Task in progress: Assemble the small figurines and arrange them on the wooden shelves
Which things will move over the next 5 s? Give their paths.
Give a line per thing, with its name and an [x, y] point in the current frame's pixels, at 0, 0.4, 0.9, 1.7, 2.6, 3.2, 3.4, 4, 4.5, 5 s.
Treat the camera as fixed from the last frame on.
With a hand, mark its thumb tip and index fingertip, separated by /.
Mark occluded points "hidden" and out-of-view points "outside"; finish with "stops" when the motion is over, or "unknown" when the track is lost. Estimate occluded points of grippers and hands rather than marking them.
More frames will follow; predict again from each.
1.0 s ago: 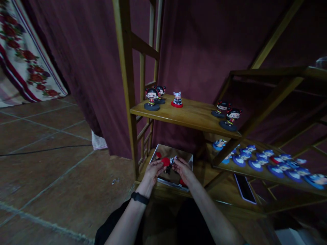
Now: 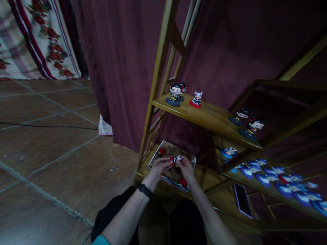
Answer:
white cat-eared figurine: [177, 159] [176, 160] [175, 160] [185, 179] outside [226, 209] [225, 208] [218, 193] [226, 188] [226, 193]
red round base: [173, 162] [171, 164] [171, 164] [186, 186] outside [225, 226] [223, 224] [218, 207] [228, 203] [219, 204]
left hand: [173, 162]/[172, 159] [172, 160]/[171, 161] [170, 162]/[170, 161] [181, 180]/[180, 178] [228, 238]/[223, 232] [219, 217]/[215, 205] [217, 211]/[213, 203] [211, 199]/[210, 191] [228, 206]/[220, 187] [232, 217]/[215, 184]
right hand: [177, 161]/[178, 158] [176, 162]/[176, 157] [175, 163]/[174, 158] [200, 187]/[192, 177] outside/[252, 237] [242, 234]/[224, 212] [242, 233]/[226, 213] [234, 211]/[224, 199] [241, 206]/[225, 188] [238, 216]/[220, 191]

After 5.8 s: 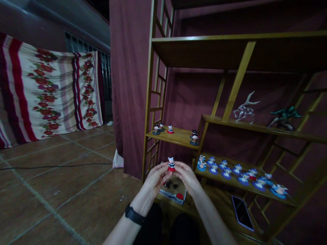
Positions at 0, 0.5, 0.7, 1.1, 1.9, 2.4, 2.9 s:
white cat-eared figurine: [171, 163] [174, 166] [176, 167] [178, 171] [175, 167] [179, 167] [180, 164]
red round base: [171, 169] [171, 166] [172, 164] [173, 167] [176, 175] [180, 175] [181, 172]
left hand: [170, 166]/[170, 163] [173, 168]/[170, 161] [174, 167]/[172, 161] [175, 169]/[174, 164] [174, 170]/[175, 166] [177, 170]/[178, 167] [179, 170]/[178, 166]
right hand: [175, 166]/[173, 163] [175, 169]/[174, 162] [177, 171]/[176, 163] [179, 173]/[177, 166] [181, 170]/[177, 167] [184, 170]/[180, 167] [184, 169]/[181, 165]

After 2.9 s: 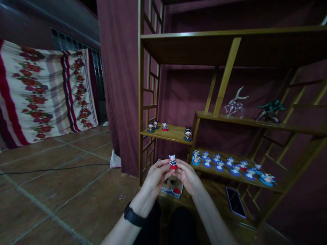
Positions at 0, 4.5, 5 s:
white cat-eared figurine: [173, 160] hidden [172, 127]
red round base: [174, 167] [171, 130] [172, 131]
right hand: [177, 164]/[174, 161] [170, 130]/[170, 126] [170, 125]/[169, 121]

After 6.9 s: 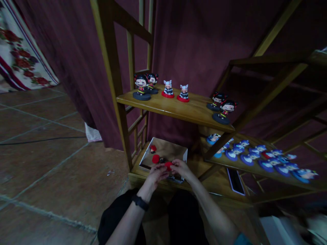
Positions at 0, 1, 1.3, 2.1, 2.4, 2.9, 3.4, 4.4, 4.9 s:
red round base: [169, 165] [160, 164] [160, 164] [165, 163] [166, 163] [165, 165] [164, 165] [162, 167] [168, 183]
small black-haired figurine: hidden hidden [173, 161] [173, 159] [171, 159] [169, 161] [168, 162] [165, 163] [168, 176]
left hand: [167, 168]/[166, 165] [159, 166]/[157, 161] [159, 166]/[158, 161] [163, 165]/[162, 160] [163, 164]/[162, 160] [162, 163]/[162, 161] [163, 164]/[162, 163] [162, 165]/[159, 163] [167, 184]/[165, 178]
right hand: [170, 166]/[171, 165] [175, 167]/[169, 162] [174, 160]/[173, 157] [172, 161]/[173, 157] [170, 162]/[172, 156] [167, 164]/[169, 158] [167, 165]/[167, 159] [166, 165]/[167, 156] [173, 184]/[171, 176]

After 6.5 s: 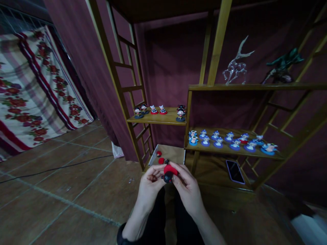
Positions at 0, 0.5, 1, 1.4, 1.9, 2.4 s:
red round base: [171, 169] [172, 178] [168, 175] [169, 172] [170, 171] [171, 170]
small black-haired figurine: [168, 177] [172, 189] [166, 167] [164, 166] [168, 166] [168, 165]
left hand: [170, 179]/[165, 168] [168, 183]/[166, 175] [166, 173]/[166, 169] [165, 174]/[165, 168] [168, 172]/[167, 169] [169, 168]/[169, 165]
right hand: [174, 177]/[171, 164] [177, 184]/[172, 171] [172, 175]/[170, 165] [171, 176]/[168, 165] [171, 171]/[170, 163] [170, 168]/[169, 167]

